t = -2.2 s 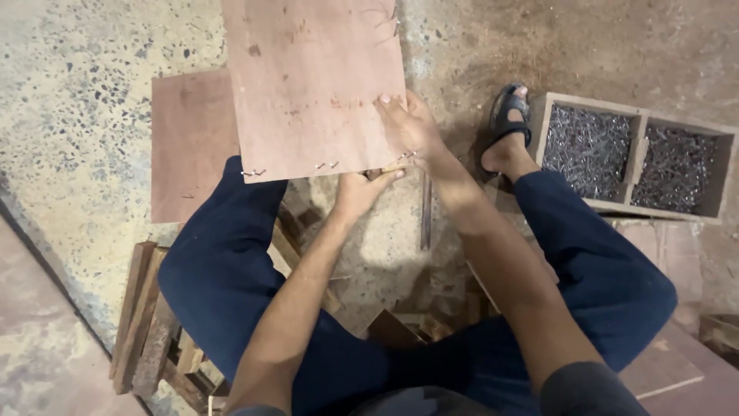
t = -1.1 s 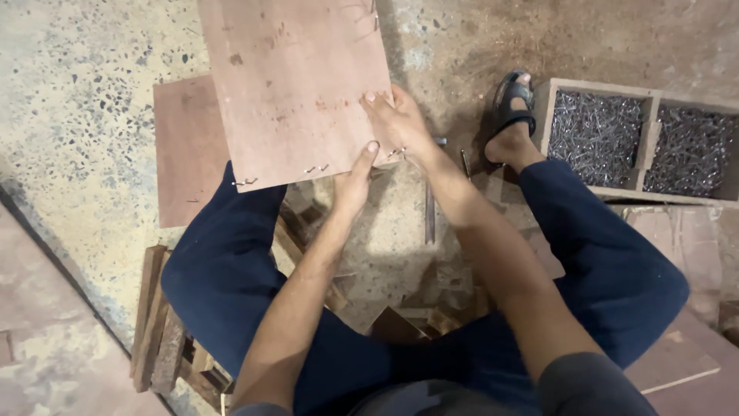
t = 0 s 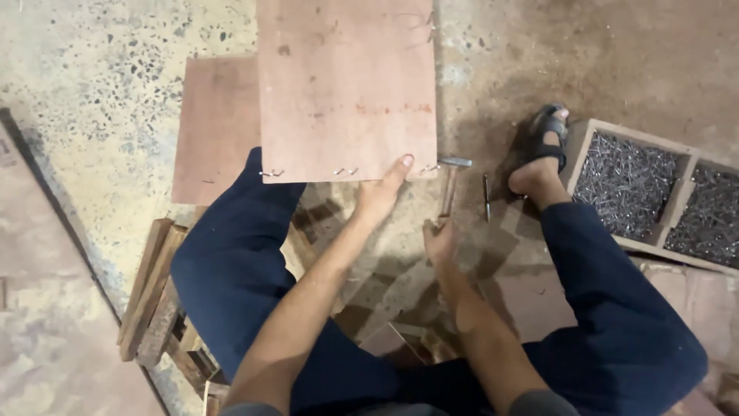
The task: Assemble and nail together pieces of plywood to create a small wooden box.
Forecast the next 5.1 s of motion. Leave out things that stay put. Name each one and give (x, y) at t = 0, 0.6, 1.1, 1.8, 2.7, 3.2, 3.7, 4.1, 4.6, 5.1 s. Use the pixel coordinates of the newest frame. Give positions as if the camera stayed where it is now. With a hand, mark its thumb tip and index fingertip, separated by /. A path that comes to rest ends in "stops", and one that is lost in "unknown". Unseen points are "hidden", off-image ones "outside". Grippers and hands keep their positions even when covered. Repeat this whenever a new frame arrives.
plywood panel with nails: (346, 81) (342, 91) (357, 91) (365, 89) (365, 79) (369, 77) (368, 55) (375, 67) (394, 61) (394, 58)
hammer with wooden handle: (448, 199) (451, 231) (451, 231) (451, 231) (451, 231) (451, 231) (451, 209) (485, 204) (533, 265) (523, 252)
wooden batten: hidden (436, 185) (421, 192) (400, 190) hidden hidden hidden hidden hidden hidden
left hand: (405, 160)/(397, 147) (407, 161)/(408, 164) (413, 166)/(410, 151) (427, 193)/(418, 169) (415, 170)/(411, 171) (421, 176)/(411, 156) (419, 173)/(409, 155) (421, 176)/(412, 156) (434, 170)/(424, 147) (428, 170)/(421, 157)
right hand: (423, 223)/(438, 219) (412, 187)/(429, 160) (409, 188)/(409, 170) (436, 118)/(423, 114) (439, 119)/(426, 116) (447, 198)/(458, 178) (434, 226)/(453, 228) (476, 237)/(475, 246) (552, 343)/(512, 349) (519, 303)/(502, 323)

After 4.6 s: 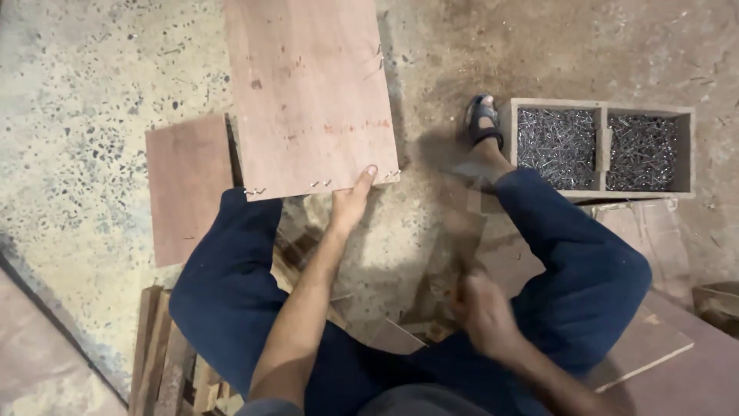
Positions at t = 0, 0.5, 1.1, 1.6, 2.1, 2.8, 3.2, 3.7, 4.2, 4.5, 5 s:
plywood panel with nails: (314, 86) (315, 83) (316, 72) (315, 74) (323, 77) (389, 75) (415, 202) (389, 128) (375, 132) (343, 103) (321, 60)
hammer with wooden handle: (462, 220) (460, 218) (417, 231) (468, 208) (411, 223) (441, 227) (436, 186) (425, 112) stops
yellowish wooden batten: hidden hidden hidden hidden hidden hidden hidden hidden hidden (313, 266) (382, 179)
left hand: (371, 169)/(360, 152) (369, 171)/(362, 163) (371, 168)/(359, 151) (356, 162)/(361, 169) (364, 161)/(364, 157) (346, 172)/(343, 182) (279, 164)/(277, 165) (328, 185)/(336, 190) (364, 153)/(368, 146) (345, 133)/(352, 131) (333, 123)/(343, 128)
right hand: (489, 276)/(465, 296) (467, 261)/(459, 283) (439, 281)/(431, 292) (475, 268)/(462, 292) (447, 258)/(441, 276) (437, 251)/(436, 257) (543, 198)/(525, 193) (429, 145)/(417, 152) (392, 201)/(390, 193) (326, 262)/(328, 248) (412, 215)/(396, 178)

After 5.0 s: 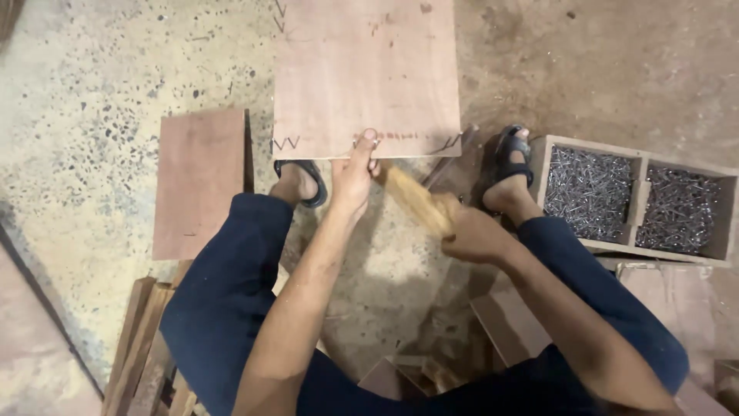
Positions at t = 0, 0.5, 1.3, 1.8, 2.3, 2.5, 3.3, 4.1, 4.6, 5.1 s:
plywood panel with nails: (367, 64) (373, 60) (374, 88) (379, 88) (379, 91) (378, 95) (380, 92) (367, 96) (355, 96) (363, 82)
hammer with wooden handle: (445, 164) (445, 164) (445, 164) (445, 164) (445, 164) (445, 164) (445, 164) (445, 164) (462, 134) (525, 218)
left hand: (372, 134)/(381, 139) (375, 143)/(383, 147) (377, 166)/(378, 176) (382, 174)/(384, 177) (417, 173)/(418, 179) (417, 173)/(415, 180) (430, 198)/(427, 189) (413, 177)/(412, 185) (400, 195)/(397, 187) (408, 167)/(405, 176)
right hand: (445, 242)/(431, 198) (421, 198)/(424, 176) (435, 195)/(434, 177) (459, 177)/(451, 170) (455, 193)/(451, 179) (453, 193)/(450, 182) (453, 190)/(454, 182) (451, 187)/(448, 178) (419, 184)/(414, 168) (499, 245)/(494, 251)

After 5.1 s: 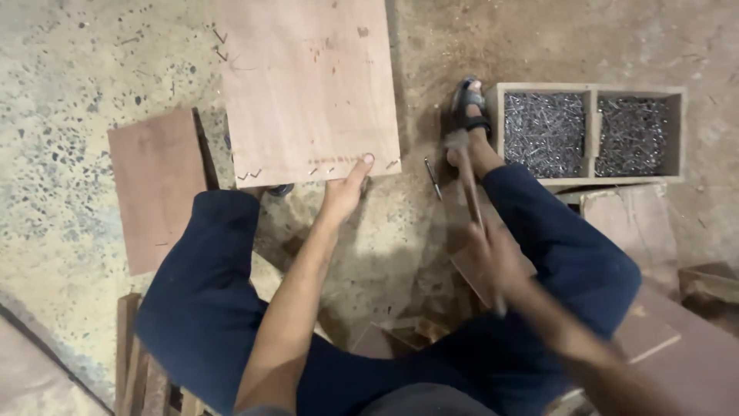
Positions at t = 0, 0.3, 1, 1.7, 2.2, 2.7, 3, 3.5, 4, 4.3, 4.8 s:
plywood panel with nails: (308, 79) (309, 70) (316, 60) (336, 55) (331, 46) (334, 52) (338, 70) (382, 118) (363, 117) (377, 96) (381, 84)
hammer with wooden handle: (471, 202) (551, 200) (502, 170) (471, 215) (582, 127) (475, 228) (402, 136) (455, 102) (446, 100) (439, 99) (421, 95)
yellowish wooden batten: hidden hidden hidden hidden hidden hidden hidden (404, 181) (398, 174) (395, 169) (388, 159)
brown wooden batten: hidden hidden hidden hidden hidden hidden hidden hidden hidden (291, 230) (372, 198)
left hand: (369, 159)/(368, 169) (367, 166)/(366, 174) (373, 159)/(372, 168) (371, 145)/(374, 161) (364, 153)/(371, 163) (364, 149)/(371, 157) (362, 183)/(366, 184) (301, 156)/(313, 156) (325, 144)/(331, 162) (346, 137)/(353, 152) (334, 129)/(341, 149)
right hand: (469, 224)/(466, 230) (507, 246)/(483, 277) (490, 219)/(478, 238) (471, 213)/(467, 243) (492, 225)/(479, 260) (470, 238)/(459, 260) (431, 164)/(437, 163) (478, 83)/(469, 84) (319, 238)/(321, 233) (314, 254)/(312, 238) (390, 204)/(391, 188)

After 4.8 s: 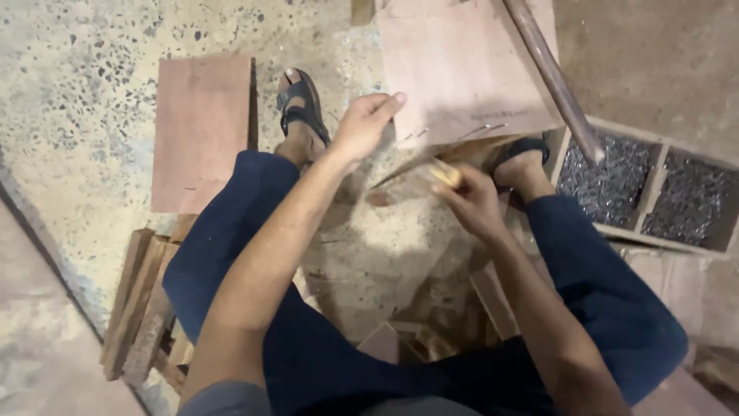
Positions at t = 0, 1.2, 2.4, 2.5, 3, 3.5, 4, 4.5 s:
plywood panel with nails: (468, 60) (469, 66) (484, 75) (482, 68) (480, 82) (480, 69) (469, 59) (469, 56)
brown wooden batten: (416, 181) (423, 155) (436, 150) (431, 148) (423, 153) (431, 152) (415, 159) (414, 160)
left hand: (403, 98)/(402, 121) (397, 106)/(392, 131) (423, 116)/(420, 119) (421, 117)/(419, 120) (413, 124)/(413, 124) (411, 143)/(394, 91) (421, 155)/(418, 112) (421, 153)/(418, 112)
right hand: (435, 192)/(438, 175) (448, 137)/(432, 131) (441, 150)/(439, 132) (438, 153)/(434, 134) (429, 156)/(427, 136) (458, 122)/(456, 119) (451, 125)/(449, 127) (452, 124)/(448, 120)

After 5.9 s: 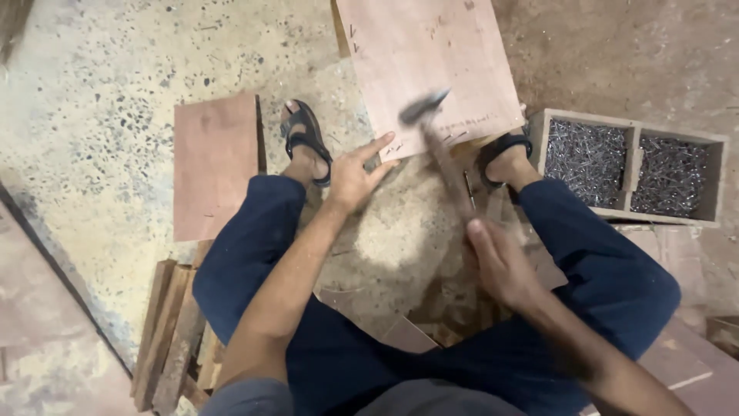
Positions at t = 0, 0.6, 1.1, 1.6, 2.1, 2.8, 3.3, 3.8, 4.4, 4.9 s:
plywood panel with nails: (430, 64) (434, 62) (433, 66) (430, 55) (430, 59) (438, 44) (448, 44) (344, 46) (231, 42) (416, 163)
hammer with wooden handle: (448, 173) (454, 166) (583, 149) (432, 190) (521, 152) (612, 130) (439, 195) (330, 94) stops
left hand: (397, 163)/(391, 131) (398, 161)/(393, 129) (398, 163)/(393, 132) (400, 166)/(394, 136) (401, 166)/(398, 130) (402, 162)/(402, 125) (411, 164)/(409, 126) (301, 138)/(282, 97) (250, 163)/(219, 134) (196, 324)/(191, 331)
right hand: (480, 223)/(471, 246) (479, 224)/(469, 248) (504, 227)/(484, 231) (454, 229)/(453, 253) (490, 232)/(477, 254) (498, 224)/(484, 241) (460, 242)/(458, 254) (441, 174)/(447, 134) (615, 256)/(594, 245) (481, 295)/(481, 289)

